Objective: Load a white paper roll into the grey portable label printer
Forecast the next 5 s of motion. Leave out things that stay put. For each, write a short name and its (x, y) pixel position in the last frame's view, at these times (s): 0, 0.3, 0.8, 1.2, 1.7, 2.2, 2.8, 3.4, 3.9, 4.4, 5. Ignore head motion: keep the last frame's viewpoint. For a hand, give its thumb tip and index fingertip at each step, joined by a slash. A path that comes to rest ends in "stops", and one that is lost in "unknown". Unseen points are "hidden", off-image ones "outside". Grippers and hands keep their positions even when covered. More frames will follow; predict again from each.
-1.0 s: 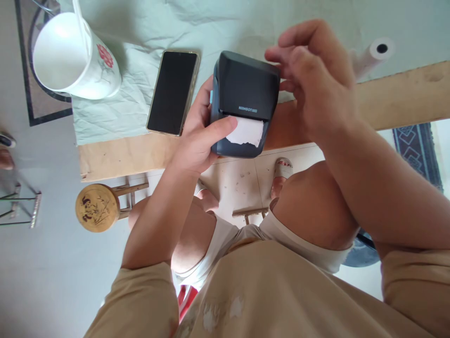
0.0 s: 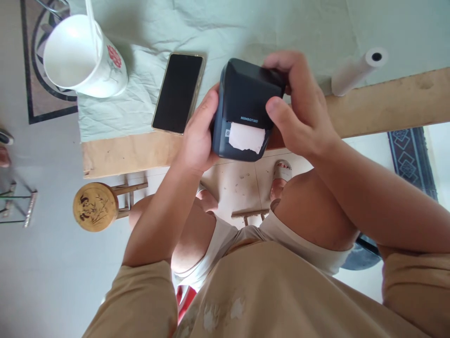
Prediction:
grey portable label printer: (247, 110) (245, 109) (245, 108) (249, 107) (248, 113) (252, 118) (253, 119) (249, 114) stops
short white paper roll with wide core: hidden hidden hidden hidden (254, 104) (258, 109) (258, 116) (342, 61) (304, 101) stops
left hand: (217, 86)/(243, 84) (206, 84)/(231, 99) (212, 88)/(232, 97) (213, 79)/(244, 95) (228, 96)/(240, 103) (237, 99)/(253, 103) (240, 99)/(254, 105) (231, 96)/(240, 110) (228, 96)/(239, 108) (231, 96)/(240, 106) (232, 92)/(238, 108)
right hand: (268, 103)/(261, 73) (260, 119)/(256, 76) (251, 133)/(253, 70) (262, 112)/(271, 64) (300, 80)/(310, 78) (266, 114)/(256, 109) (260, 123)/(258, 106) (337, 59)/(310, 53) (293, 117)/(300, 97) (393, 63)/(431, 8) (326, 103)/(337, 58)

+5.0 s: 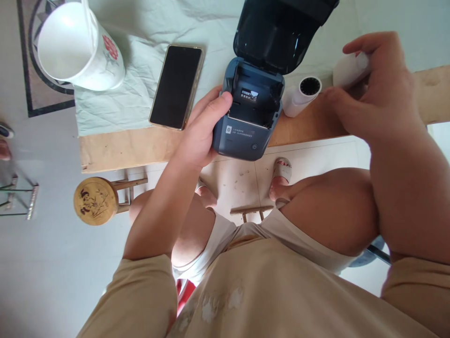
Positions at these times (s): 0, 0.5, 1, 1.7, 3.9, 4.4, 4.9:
grey portable label printer: (248, 109) (249, 103) (242, 86) (249, 101) (241, 96) hidden hidden
long white paper roll with narrow core: (352, 69) (349, 70) (350, 60) (351, 45) hidden (271, 35) (265, 84)
left hand: (229, 86)/(236, 103) (223, 81)/(245, 88) (222, 90)/(238, 68) (223, 85)/(242, 78) (213, 81)/(226, 90) unknown
right hand: (327, 100)/(340, 53) (335, 107)/(333, 61) (326, 93)/(323, 46) (347, 83)/(329, 58) unknown

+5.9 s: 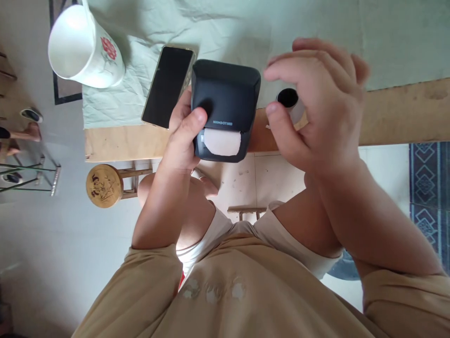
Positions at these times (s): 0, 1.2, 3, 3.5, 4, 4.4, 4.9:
short white paper roll with wide core: (288, 105) (288, 105) (288, 105) (288, 105) (285, 104) (300, 86) (234, 84)
long white paper roll with narrow core: hidden hidden hidden (364, 65) (355, 70) stops
left hand: (197, 111)/(211, 89) (168, 78)/(218, 90) (192, 92)/(208, 104) (194, 91)/(216, 98) (193, 80)/(224, 88) (192, 81)/(222, 95) (193, 90)/(216, 94)
right hand: (278, 106)/(271, 79) (235, 116)/(218, 75) unknown

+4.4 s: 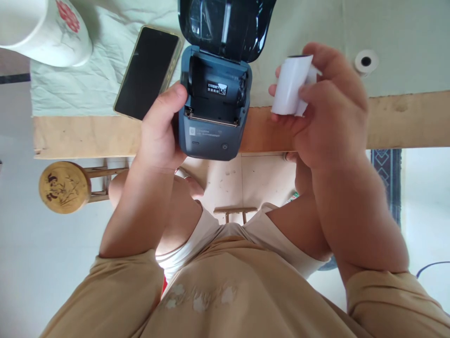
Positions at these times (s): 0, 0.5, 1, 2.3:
short white paper roll with wide core: (292, 86) (228, 74) (206, 106) hidden
left hand: (177, 67)/(213, 87) (178, 78)/(206, 86) (187, 97)/(203, 85) (185, 89)/(209, 97)
right hand: (294, 95)/(300, 49) (238, 91)/(223, 60) (209, 121)/(214, 132) (216, 120)/(223, 65)

